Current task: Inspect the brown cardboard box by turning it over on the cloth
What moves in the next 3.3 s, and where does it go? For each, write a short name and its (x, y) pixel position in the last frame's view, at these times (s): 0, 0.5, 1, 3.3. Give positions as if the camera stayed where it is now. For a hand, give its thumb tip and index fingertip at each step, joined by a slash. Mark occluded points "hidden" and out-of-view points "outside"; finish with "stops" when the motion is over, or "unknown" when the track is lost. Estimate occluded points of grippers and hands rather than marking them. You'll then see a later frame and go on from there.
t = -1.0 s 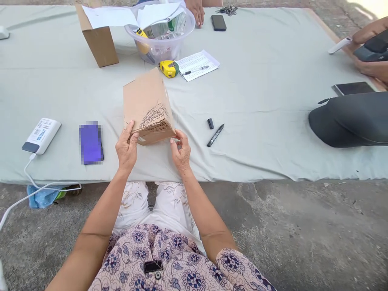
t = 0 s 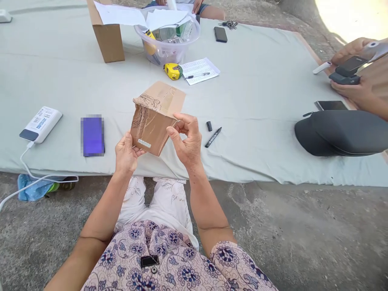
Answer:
brown cardboard box with scribbles: (157, 118) (157, 114) (161, 115) (140, 107)
left hand: (129, 129)/(136, 131) (136, 130)/(139, 129) (144, 134)/(148, 137) unknown
right hand: (169, 128)/(171, 115) (169, 127)/(175, 105) (173, 149)/(177, 128) (170, 144)/(170, 142)

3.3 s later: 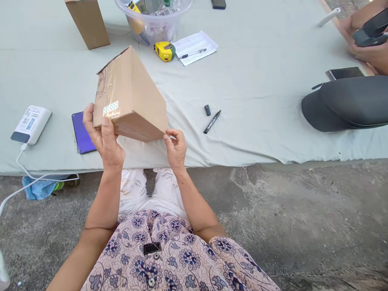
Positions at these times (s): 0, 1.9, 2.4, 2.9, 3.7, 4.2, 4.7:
brown cardboard box with scribbles: (129, 97) (149, 99) (151, 106) (151, 111) (149, 112) (150, 106) (152, 106)
right hand: (165, 134)/(165, 132) (185, 121)/(185, 112) (181, 125)/(180, 115) (174, 124)/(184, 113) (175, 121)/(180, 112) (170, 128)/(185, 113) (171, 134)/(173, 126)

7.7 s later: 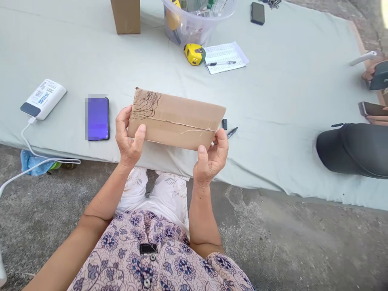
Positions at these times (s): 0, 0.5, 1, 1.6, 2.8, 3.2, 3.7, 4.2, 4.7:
brown cardboard box with scribbles: (175, 120) (175, 107) (175, 107) (173, 106) (172, 108) (172, 107) (181, 88) (172, 97) (173, 93)
left hand: (144, 129)/(130, 106) (148, 111)/(140, 92) (146, 106)/(140, 89) (172, 114)/(130, 93) (143, 126)/(137, 119) (143, 125)/(137, 122) (166, 143)/(166, 138) (168, 103)/(149, 71) (172, 97)/(164, 85)
right hand: (202, 148)/(219, 129) (206, 126)/(209, 111) (206, 123)/(209, 108) (179, 116)/(209, 104) (192, 138)/(191, 136) (195, 138)/(194, 137) (218, 104)/(211, 99) (191, 105)/(194, 106) (187, 100)/(191, 103)

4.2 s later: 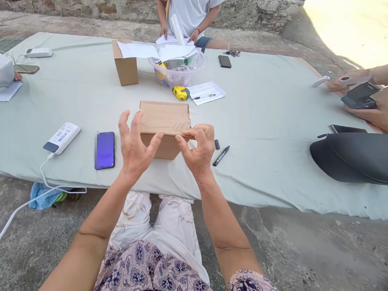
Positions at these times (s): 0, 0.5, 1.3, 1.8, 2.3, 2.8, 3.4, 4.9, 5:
brown cardboard box with scribbles: (164, 129) (164, 126) (165, 121) (164, 124) (165, 128) (165, 128) (171, 131) (178, 130) (180, 128)
left hand: (161, 135)/(145, 114) (164, 130)/(158, 120) (165, 131)/(159, 119) (165, 132)/(158, 120) (164, 132)/(156, 121) (163, 134)/(151, 118) (164, 157)/(148, 138) (162, 152)/(153, 133) (167, 154)/(156, 132)
right hand: (179, 135)/(182, 134) (175, 131)/(180, 132) (189, 119)/(183, 115) (186, 113)/(185, 106) (185, 96)/(193, 111) (183, 120)/(188, 107) (205, 123)/(190, 115) (202, 121)/(194, 109) (208, 118)/(195, 109)

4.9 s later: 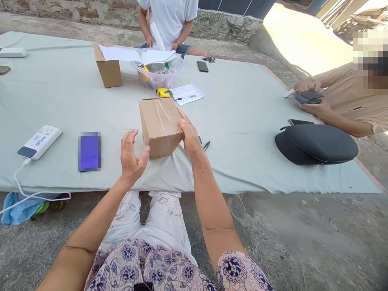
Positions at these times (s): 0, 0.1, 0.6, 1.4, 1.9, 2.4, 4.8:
brown cardboard box with scribbles: (161, 127) (163, 124) (172, 122) (163, 125) (167, 132) (169, 132) (162, 125)
black marker pen: (206, 146) (206, 146) (206, 146) (206, 146) (206, 146) (206, 146) (158, 159)
left hand: (147, 148)/(137, 130) (152, 150)/(141, 130) (158, 155)/(142, 131) (148, 130)/(149, 110) (154, 127)/(155, 111) (158, 137)/(142, 106) unknown
right hand: (181, 117)/(174, 107) (185, 114)/(175, 106) (204, 115)/(193, 116) (165, 151)/(169, 141) (167, 179)/(165, 177) (170, 158)/(179, 142) (153, 156)/(155, 158)

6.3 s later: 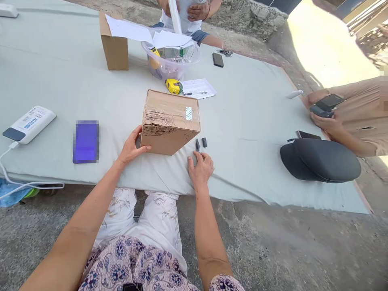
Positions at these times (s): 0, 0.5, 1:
black marker pen: (198, 149) (204, 141) (205, 147)
left hand: (152, 147)/(145, 125) (152, 147)/(146, 127) (147, 153)/(136, 132)
right hand: (192, 158)/(194, 153) (197, 149)/(201, 143) (184, 187)/(188, 175)

